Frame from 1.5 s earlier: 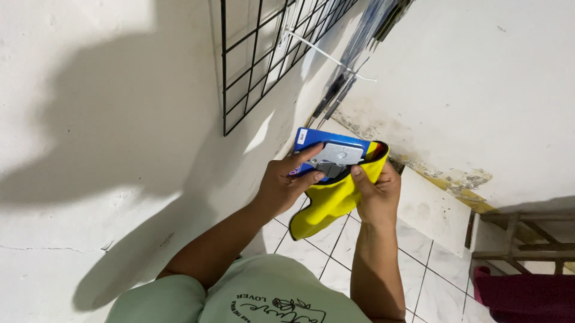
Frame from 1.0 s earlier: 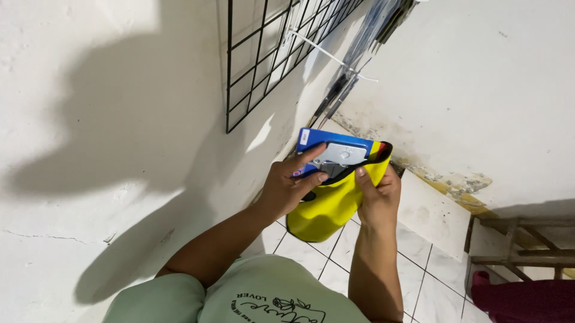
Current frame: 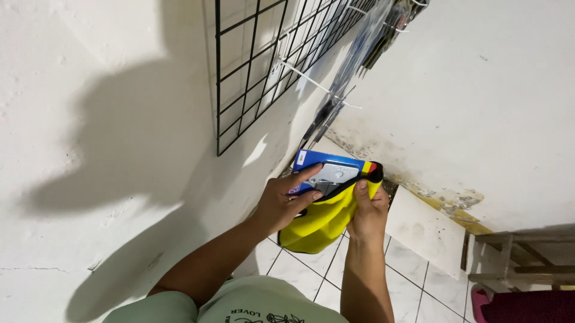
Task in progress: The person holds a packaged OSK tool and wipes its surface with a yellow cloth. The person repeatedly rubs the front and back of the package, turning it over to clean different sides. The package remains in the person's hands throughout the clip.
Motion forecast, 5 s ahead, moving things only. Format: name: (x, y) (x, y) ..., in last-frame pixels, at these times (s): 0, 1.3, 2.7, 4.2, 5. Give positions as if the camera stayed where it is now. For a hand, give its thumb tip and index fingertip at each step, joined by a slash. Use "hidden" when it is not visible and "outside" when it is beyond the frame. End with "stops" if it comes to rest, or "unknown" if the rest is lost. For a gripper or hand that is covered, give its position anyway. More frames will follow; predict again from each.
blue blister pack of brake pads: (331, 176) (333, 178) (342, 174) (328, 202) (321, 208)
yellow cloth with black backing: (325, 216) (329, 215) (333, 215) (339, 230) (333, 234)
left hand: (319, 198)/(320, 167) (319, 198)/(321, 171) (325, 196)/(327, 165) (319, 203)/(332, 172) (314, 209)/(330, 186)
right hand: (363, 181)/(356, 180) (378, 179)/(364, 183) (372, 180)/(366, 181) (353, 189)/(361, 177) (341, 185)/(341, 188)

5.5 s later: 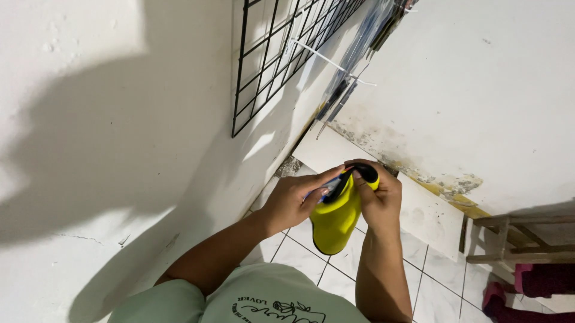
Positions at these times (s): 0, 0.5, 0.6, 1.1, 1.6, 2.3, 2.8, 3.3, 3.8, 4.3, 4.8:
blue blister pack of brake pads: (330, 188) (336, 192) (337, 192) (336, 192) (335, 188) (334, 189) (331, 186) (330, 181) (333, 182) (337, 180) (337, 176)
left hand: (321, 188)/(338, 169) (325, 192)/(345, 177) (325, 193)/(346, 178) (325, 194)/(344, 177) (325, 193)/(345, 171) (326, 191)/(347, 171) (325, 194)/(345, 169) (321, 186)/(335, 156) (323, 185)/(333, 154) (323, 184)/(328, 152) (322, 180)/(322, 146)
right hand: (351, 172)/(348, 170) (356, 177)/(356, 178) (355, 178)/(356, 178) (355, 175)/(356, 181) (362, 170)/(355, 173) (346, 178)/(351, 176) (365, 163)/(356, 177) (361, 170)/(359, 175) (365, 174)/(377, 148) (381, 175)/(380, 147) (364, 182)/(358, 181)

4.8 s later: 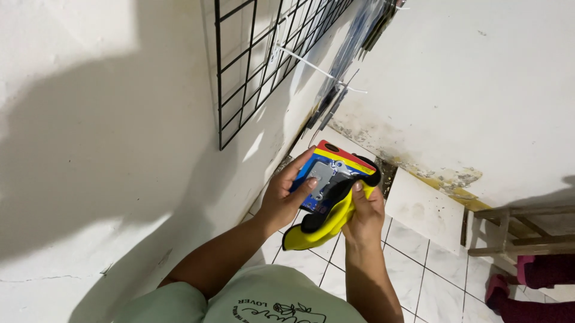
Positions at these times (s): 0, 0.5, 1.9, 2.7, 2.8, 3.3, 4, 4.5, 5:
blue blister pack of brake pads: (332, 178) (331, 166) (330, 160) (346, 171) stops
yellow cloth with black backing: (333, 216) (320, 217) (316, 208) (332, 211) (331, 213) (328, 219) (323, 211) (321, 221) (326, 217)
left hand: (315, 183)/(315, 149) (313, 167)/(305, 129) (314, 165)/(300, 129) (328, 188)/(320, 152) (329, 191)/(321, 154) (332, 193)/(318, 149) (324, 188)/(328, 157) (322, 186)/(325, 151) (322, 196)/(327, 157)
right hand: (359, 183)/(354, 182) (347, 188)/(337, 187) (340, 183)/(332, 187) (338, 179)/(351, 176) (338, 180)/(353, 175) (354, 178)/(352, 172) (336, 191)/(359, 162) (338, 196)/(376, 158) (339, 201)/(377, 159)

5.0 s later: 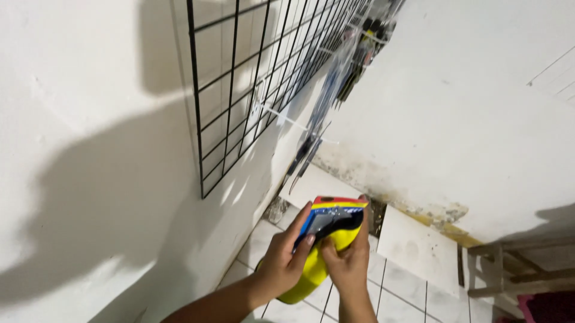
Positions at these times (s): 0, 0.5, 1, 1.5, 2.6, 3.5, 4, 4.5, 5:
blue blister pack of brake pads: (332, 216) (336, 217) (342, 221) (342, 221) (341, 233) (324, 225) (321, 220) (332, 221) (334, 222)
left hand: (310, 241)/(313, 203) (314, 241)/(318, 205) (318, 246)/(329, 230) (318, 241)/(326, 219) (315, 250)/(327, 235) (306, 247)/(307, 213) (301, 237)/(299, 201) (313, 240)/(319, 200) (312, 238)/(318, 204)
right hand: (329, 244)/(362, 201) (335, 243)/(366, 206) (345, 226)/(363, 196) (346, 225)/(369, 195) (340, 227)/(359, 219) (332, 243)/(340, 224) (323, 251)/(332, 228) (346, 226)/(348, 224) (326, 235)/(346, 225)

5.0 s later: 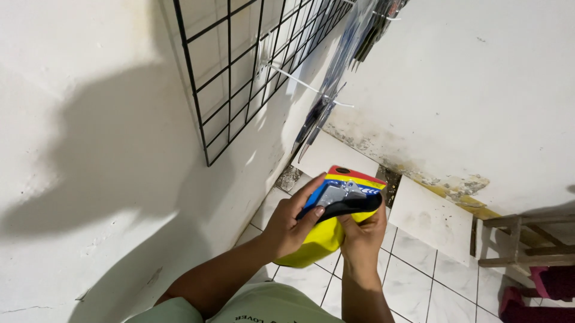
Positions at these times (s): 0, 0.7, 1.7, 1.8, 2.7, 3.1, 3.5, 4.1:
blue blister pack of brake pads: (343, 193) (348, 182) (357, 195) (355, 194) (362, 201) (357, 198) (346, 197) (343, 194)
yellow cloth with black backing: (324, 233) (326, 229) (335, 237) (334, 238) (336, 250) (330, 249) (337, 236) (330, 240)
left hand: (319, 210)/(326, 174) (318, 207)/(329, 171) (332, 226)/(341, 188) (329, 225)/(338, 188) (337, 242)/(347, 207) (326, 235)/(335, 191) (331, 226)/(332, 171) (322, 211)/(317, 164)
right hand: (334, 206)/(356, 196) (341, 196)/(369, 172) (349, 211)/(372, 185) (349, 216)/(372, 184) (347, 210)/(379, 182) (329, 212)/(371, 186) (330, 226)/(369, 183) (351, 218)/(352, 221)

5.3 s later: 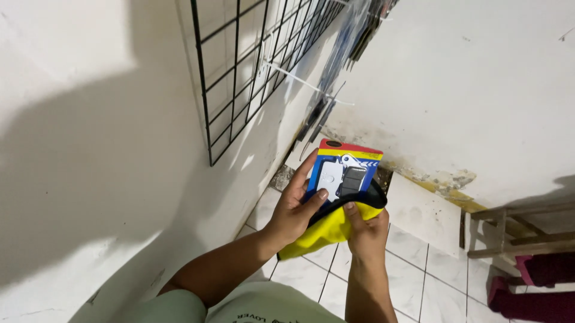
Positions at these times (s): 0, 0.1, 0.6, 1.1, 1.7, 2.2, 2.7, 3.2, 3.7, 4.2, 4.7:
blue blister pack of brake pads: (342, 176) (342, 175) (344, 168) (344, 167) (342, 169) (341, 169) (347, 169) (345, 169) (351, 178) (351, 183) (352, 189)
yellow cloth with black backing: (329, 226) (331, 226) (328, 219) (329, 220) (329, 218) (329, 220) (331, 215) (331, 217) (342, 218) (339, 226) (344, 227)
left hand: (324, 193)/(314, 150) (325, 196)/(318, 152) (328, 190)/(315, 147) (325, 197)/(316, 153) (322, 186)/(310, 143) (322, 185)/(313, 142) (328, 191)/(327, 152) (326, 190)/(323, 150) (332, 201)/(333, 162) (331, 209)/(336, 166) (339, 213)/(346, 173)
right hand: (350, 202)/(354, 200) (351, 206)/(355, 196) (335, 205)/(356, 186) (322, 194)/(364, 161) (333, 196)/(356, 175) (340, 190)/(356, 183) (343, 188)/(360, 177) (345, 185)/(361, 174) (354, 179)/(379, 166) (363, 193)/(402, 160) (372, 197)/(408, 158)

